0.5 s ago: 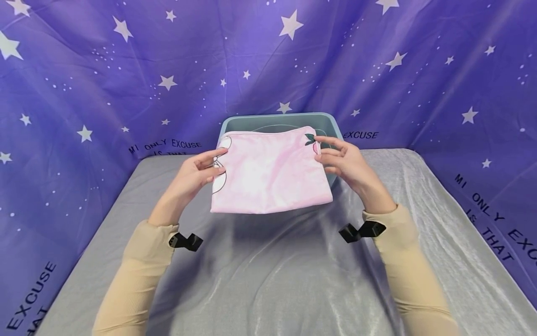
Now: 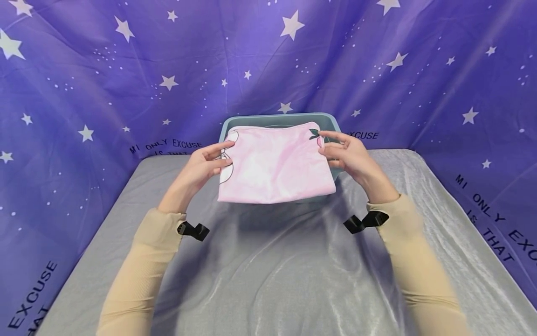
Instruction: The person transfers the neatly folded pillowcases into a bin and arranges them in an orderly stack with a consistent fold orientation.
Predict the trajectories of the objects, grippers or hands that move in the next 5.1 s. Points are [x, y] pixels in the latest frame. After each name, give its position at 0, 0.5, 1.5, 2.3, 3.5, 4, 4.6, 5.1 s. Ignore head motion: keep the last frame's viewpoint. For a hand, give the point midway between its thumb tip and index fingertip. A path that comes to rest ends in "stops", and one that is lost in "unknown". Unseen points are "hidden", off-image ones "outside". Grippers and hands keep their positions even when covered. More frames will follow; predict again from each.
folded pink pillowcase: [276, 164] [279, 156] [281, 145] [283, 140] [282, 142] [278, 157] stops
left hand: [236, 152] [240, 144] [246, 132] [250, 126] [248, 131] [243, 132] [244, 137] [242, 143]
right hand: [323, 141] [325, 134] [324, 124] [324, 120] [323, 125] [324, 127] [321, 133] [326, 137]

